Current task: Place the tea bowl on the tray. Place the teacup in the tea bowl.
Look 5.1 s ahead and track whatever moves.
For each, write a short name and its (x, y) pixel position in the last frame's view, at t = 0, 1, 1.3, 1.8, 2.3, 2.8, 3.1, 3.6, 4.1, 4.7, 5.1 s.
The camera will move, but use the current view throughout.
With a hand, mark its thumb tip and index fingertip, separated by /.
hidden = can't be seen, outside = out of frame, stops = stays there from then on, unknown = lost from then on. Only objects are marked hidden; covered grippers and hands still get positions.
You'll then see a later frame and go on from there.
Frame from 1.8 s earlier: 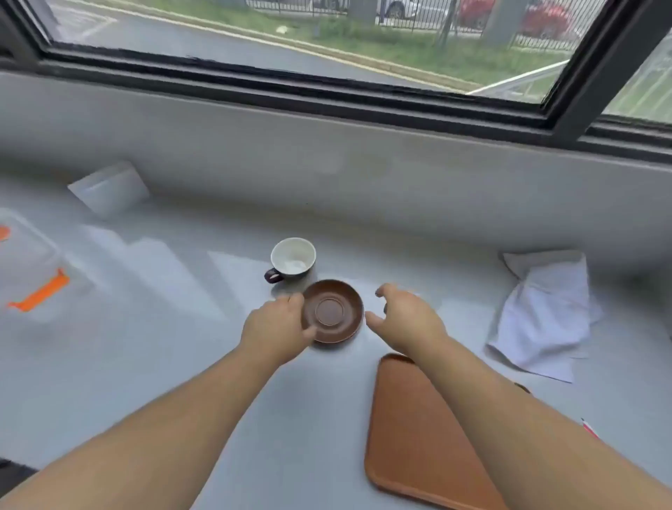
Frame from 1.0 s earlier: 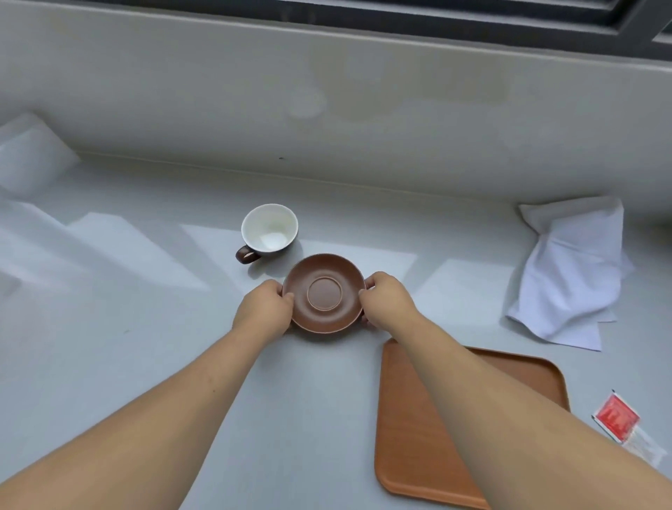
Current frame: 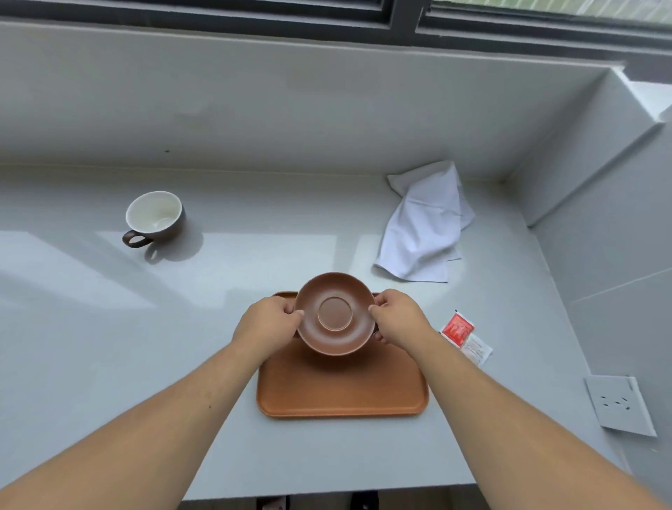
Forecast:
brown saucer: (335, 313) (344, 345) (345, 345) (343, 351) stops
brown teacup with white inside: (155, 216) (155, 216) (155, 216) (155, 216) (155, 216) (155, 213) (157, 214) (198, 222) (294, 272) (342, 319) (348, 331)
left hand: (297, 311)/(290, 327) (309, 343)/(297, 357) (310, 342)/(297, 357) (276, 304)/(264, 293) (146, 250)/(129, 237) (120, 230)/(121, 233) (127, 234)/(134, 241) (159, 234)/(166, 247) (254, 276)/(255, 291) (304, 318)/(300, 333) (310, 331)/(304, 347)
right hand: (376, 309)/(373, 311) (384, 339)/(388, 344) (384, 339)/(388, 345) (334, 290)/(343, 275) (189, 228)/(202, 207) (167, 204)/(184, 187) (173, 209)/(172, 200) (219, 213)/(219, 213) (319, 274)/(313, 266) (369, 319)/(363, 309) (373, 332)/(363, 319)

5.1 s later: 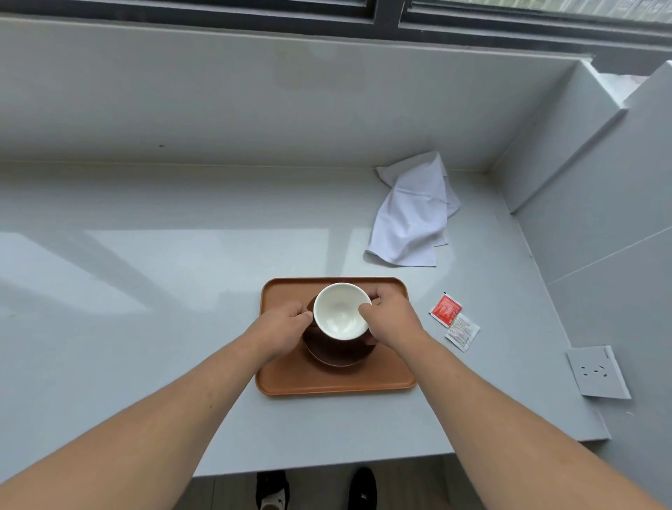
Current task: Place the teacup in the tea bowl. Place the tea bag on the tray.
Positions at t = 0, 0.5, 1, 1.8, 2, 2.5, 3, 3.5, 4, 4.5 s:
left hand: (306, 312)/(301, 326) (307, 318)/(305, 330) (306, 320)/(305, 333) (307, 320)/(302, 326) (307, 320)/(304, 324) (305, 324)/(307, 331) (305, 324)/(305, 331) (302, 302)/(291, 318) (397, 293)/(394, 293) (453, 313)/(440, 291)
right hand: (366, 310)/(357, 299) (368, 314)/(364, 307) (368, 316)/(363, 308) (367, 319)/(366, 305) (366, 319)/(363, 306) (365, 321)/(363, 311) (364, 322)/(363, 312) (369, 313)/(373, 301) (440, 311)/(436, 303) (461, 314)/(463, 298)

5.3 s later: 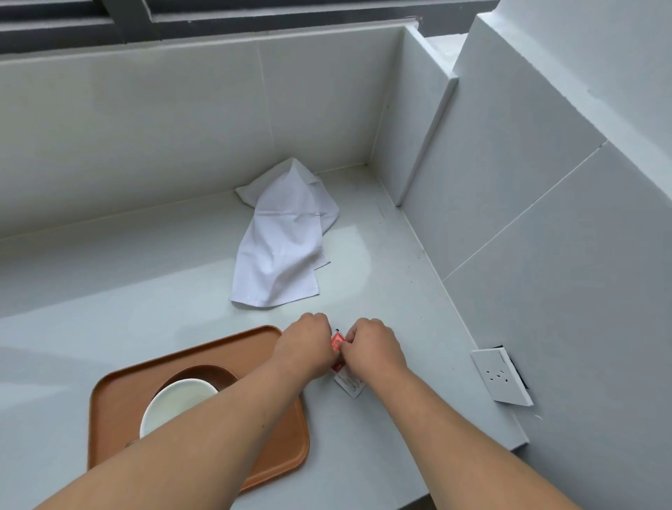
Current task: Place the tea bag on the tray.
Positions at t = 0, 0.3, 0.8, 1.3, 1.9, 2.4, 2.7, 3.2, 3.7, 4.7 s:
red tea bag packet: (338, 343) (340, 347) (338, 328) (263, 314) (238, 348) (247, 353) (247, 354) (245, 355) (243, 356) (245, 360)
left hand: (334, 343)/(323, 335) (329, 345)/(320, 333) (350, 349)/(334, 334) (265, 323)/(264, 321) (235, 336)/(233, 339) (242, 342)/(231, 345) (242, 343)/(226, 341) (241, 341)/(223, 338) (247, 356)/(223, 343) (352, 366)/(337, 352)
right hand: (350, 342)/(350, 340) (355, 339)/(355, 340) (351, 328)/(353, 334) (272, 318)/(270, 315) (248, 354)/(265, 368) (256, 354)/(268, 363) (259, 354)/(270, 359) (254, 357)/(268, 361) (250, 359)/(267, 364) (358, 366)/(375, 344)

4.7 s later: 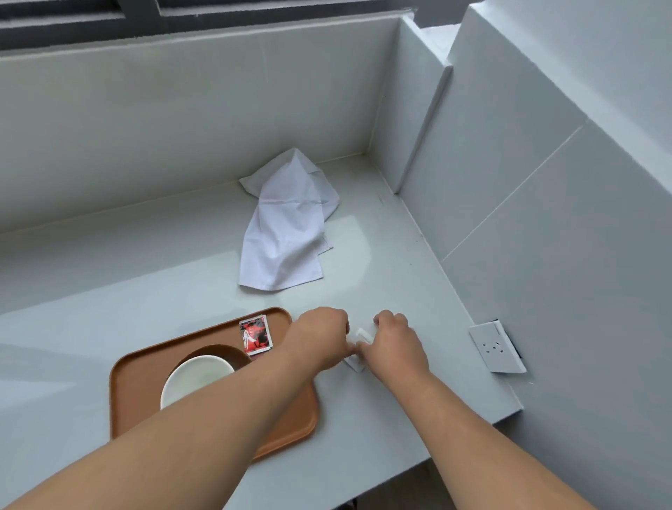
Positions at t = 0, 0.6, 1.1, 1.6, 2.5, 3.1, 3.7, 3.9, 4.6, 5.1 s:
tan and white tea bag packet: (359, 349) (353, 338) (298, 301) (263, 317) (277, 330) (275, 330) (272, 328) (271, 328) (270, 326) (269, 321)
left hand: (355, 342)/(341, 330) (351, 332)/(341, 330) (280, 310)/(280, 310) (256, 310)/(254, 306) (263, 321)/(259, 323) (252, 341)/(242, 329) (263, 352)/(250, 349) (266, 354)/(252, 349) (259, 353)/(252, 349) (256, 337)/(248, 344)
right hand: (361, 342)/(377, 322) (362, 331)/(368, 337) (300, 304)/(294, 317) (270, 315)/(271, 320) (282, 334)/(296, 347) (278, 333)/(291, 336) (286, 370)/(272, 340) (286, 369)/(272, 338) (276, 354)/(265, 328) (277, 352)/(268, 341)

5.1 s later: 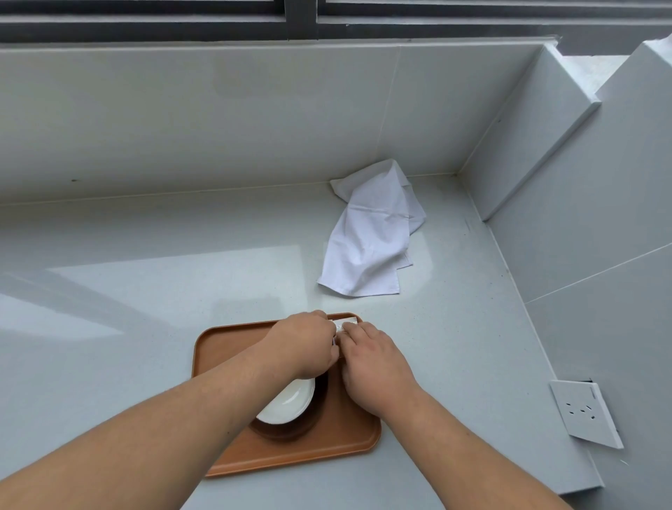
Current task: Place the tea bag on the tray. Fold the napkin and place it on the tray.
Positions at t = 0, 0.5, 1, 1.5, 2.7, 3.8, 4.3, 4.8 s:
white cloth napkin: (371, 229) (371, 229) (371, 229) (372, 209) (146, 50) (253, 84) (176, 93) (160, 27)
left hand: (335, 340)/(323, 344) (331, 304)/(330, 292) (322, 276)/(325, 267) (342, 174)/(339, 182) outside outside outside outside
right hand: (352, 359)/(342, 346) (363, 331)/(354, 300) (367, 303)/(356, 269) (352, 265)/(392, 220) (200, 101)/(208, 146) outside/(331, 19) outside/(297, 18) (223, 22)/(261, 107)

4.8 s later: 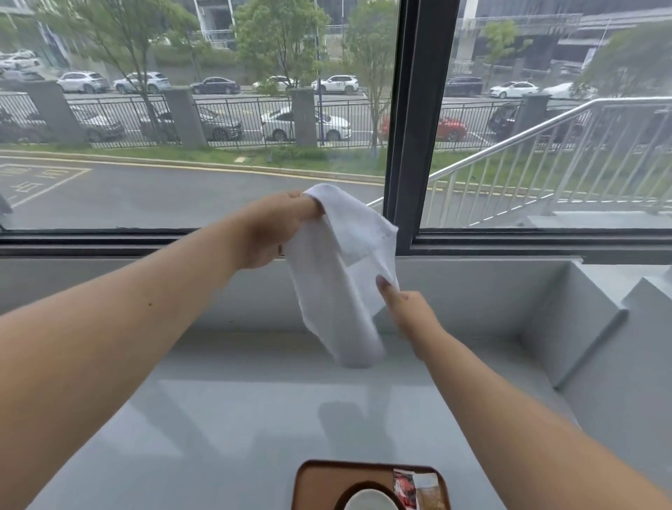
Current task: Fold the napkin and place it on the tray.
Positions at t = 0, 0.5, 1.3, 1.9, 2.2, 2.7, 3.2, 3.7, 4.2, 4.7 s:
white cloth napkin: (341, 271) (342, 251) (342, 288) (351, 300) (346, 294) (348, 293) (340, 296) (295, 328) (177, 403) (200, 425)
left hand: (330, 210)/(343, 214) (304, 160)/(337, 172) (271, 253)/(280, 260) (276, 270)/(285, 267) (267, 261)/(253, 234) (250, 247)/(259, 232) (247, 257)/(245, 261) (202, 300)/(187, 314) (111, 361)/(106, 369) (142, 386)/(129, 395)
right hand: (377, 276)/(388, 312) (346, 363)/(335, 353) (407, 256)/(396, 255) (429, 279)/(419, 283) (433, 276)/(449, 250) (438, 262)/(428, 241) (444, 281)/(438, 281) (379, 301)/(376, 302) (244, 350)/(240, 353) (269, 386)/(281, 372)

